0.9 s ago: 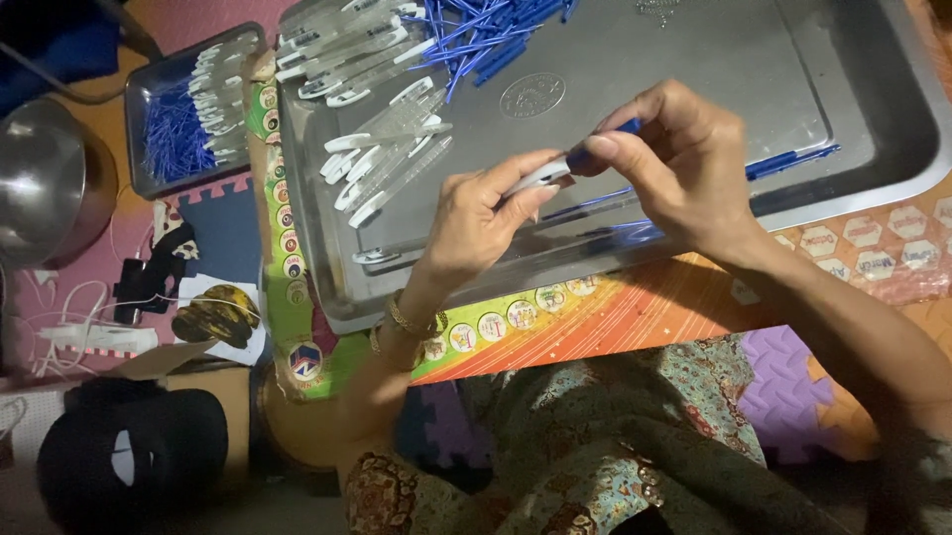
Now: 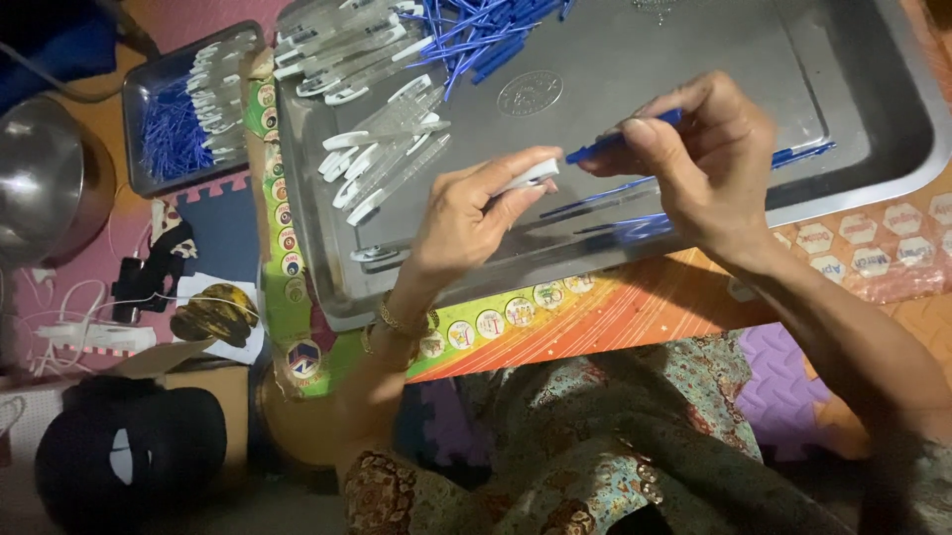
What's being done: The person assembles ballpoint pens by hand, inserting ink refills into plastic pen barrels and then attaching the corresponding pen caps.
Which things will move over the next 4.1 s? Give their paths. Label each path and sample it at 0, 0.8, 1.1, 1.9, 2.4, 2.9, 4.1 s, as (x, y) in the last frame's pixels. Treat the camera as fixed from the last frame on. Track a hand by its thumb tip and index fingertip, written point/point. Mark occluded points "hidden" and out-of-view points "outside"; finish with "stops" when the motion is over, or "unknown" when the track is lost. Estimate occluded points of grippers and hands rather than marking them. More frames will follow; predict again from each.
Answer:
clear pen barrel with white clip: (521, 178) (525, 189) (529, 192) (534, 176) (336, 284) (253, 329) hidden
blue pen insert with refill: (622, 138) (606, 158) (604, 165) (572, 157) hidden hidden hidden
left hand: (539, 191)/(552, 151) (543, 202)/(561, 162) (547, 203)/(561, 163) (552, 191)/(556, 160) (214, 224)/(230, 225) (244, 324)/(234, 315) outside/(633, 2)
right hand: (630, 127)/(643, 124) (605, 158)/(608, 146) (598, 166)/(601, 156) (588, 170)/(593, 126) (699, 128)/(691, 100) (651, 217)/(617, 185) (836, 139)/(869, 134)

